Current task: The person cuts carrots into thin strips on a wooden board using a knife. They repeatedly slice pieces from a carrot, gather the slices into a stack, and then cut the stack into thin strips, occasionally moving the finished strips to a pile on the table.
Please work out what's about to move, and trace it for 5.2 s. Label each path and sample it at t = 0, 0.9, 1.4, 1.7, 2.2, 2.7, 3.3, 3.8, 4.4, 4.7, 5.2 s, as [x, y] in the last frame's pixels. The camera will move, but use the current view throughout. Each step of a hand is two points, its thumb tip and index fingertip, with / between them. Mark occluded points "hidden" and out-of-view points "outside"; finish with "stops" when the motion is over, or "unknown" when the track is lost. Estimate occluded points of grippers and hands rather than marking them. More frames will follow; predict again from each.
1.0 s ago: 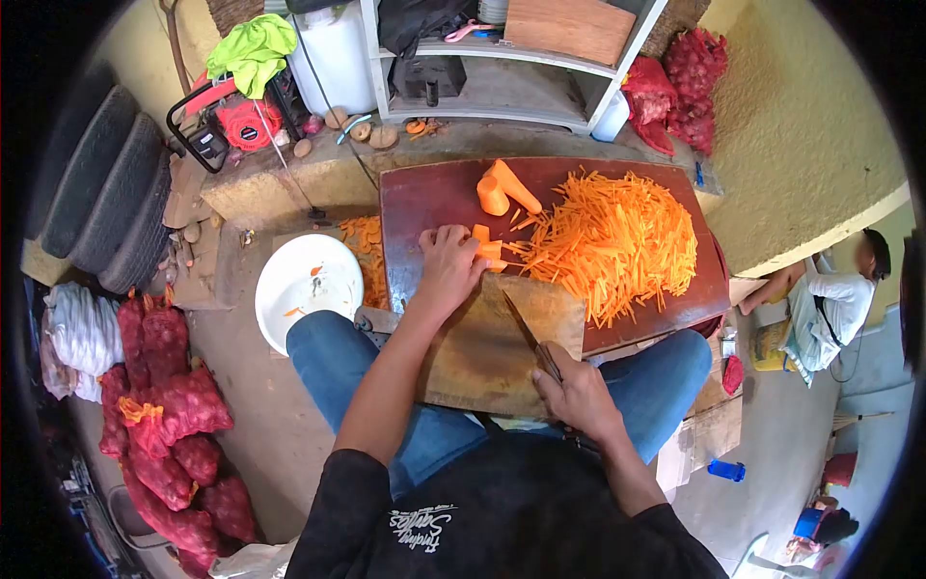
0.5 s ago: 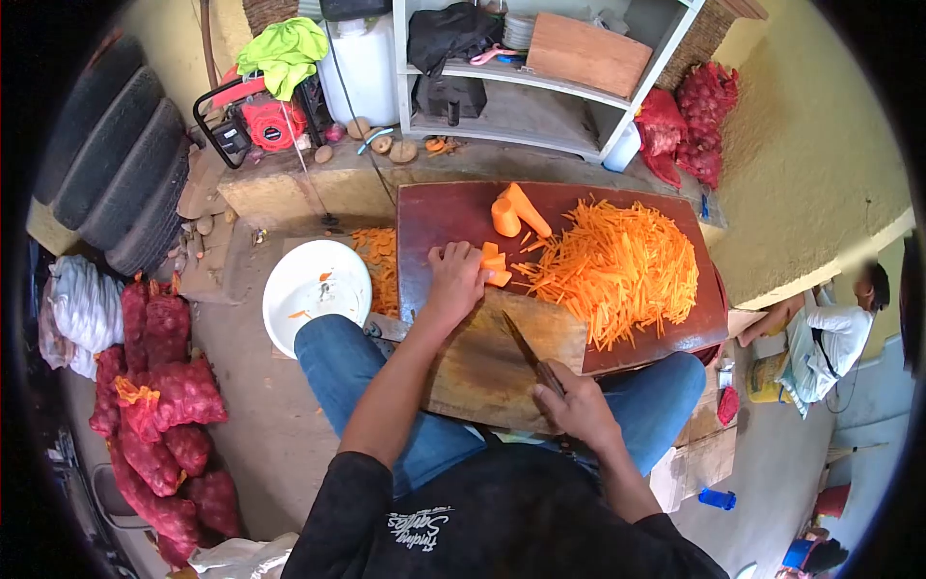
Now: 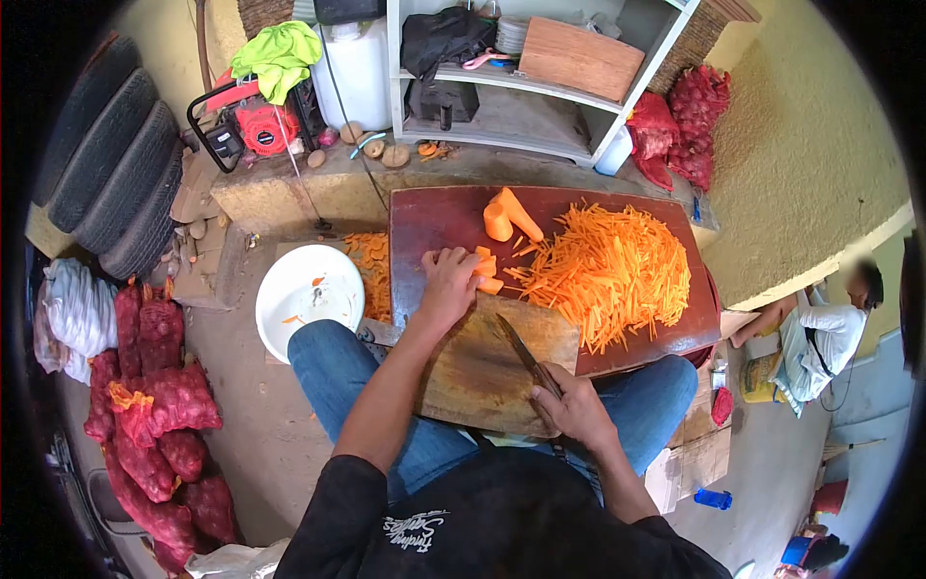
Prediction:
kitchen knife: [525, 356] [533, 356] [536, 354] [536, 353] [553, 350] [554, 351] [552, 349] [572, 344] [534, 361] [531, 364] [523, 366]
small stack of carrot slices: hidden hidden hidden [477, 275] [493, 333] [505, 337] [499, 343] [487, 365] [512, 363] stops
left hand: [480, 278]/[480, 258] [473, 281]/[483, 272] [482, 280]/[477, 266] [478, 277]/[482, 261] [494, 341]/[493, 318] [504, 350]/[503, 343] [511, 356]/[510, 343] [487, 378]/[493, 349] [509, 382]/[505, 365] [509, 381]/[513, 363] [507, 388]/[518, 369]
right hand: [532, 393]/[540, 370] [538, 390]/[543, 365] [541, 388]/[544, 366] [542, 387]/[546, 364] [561, 372]/[552, 359] [558, 387]/[558, 363] [555, 385]/[558, 361] [576, 374]/[577, 356] [544, 394]/[542, 367] [551, 408]/[552, 379] [539, 414]/[542, 384]

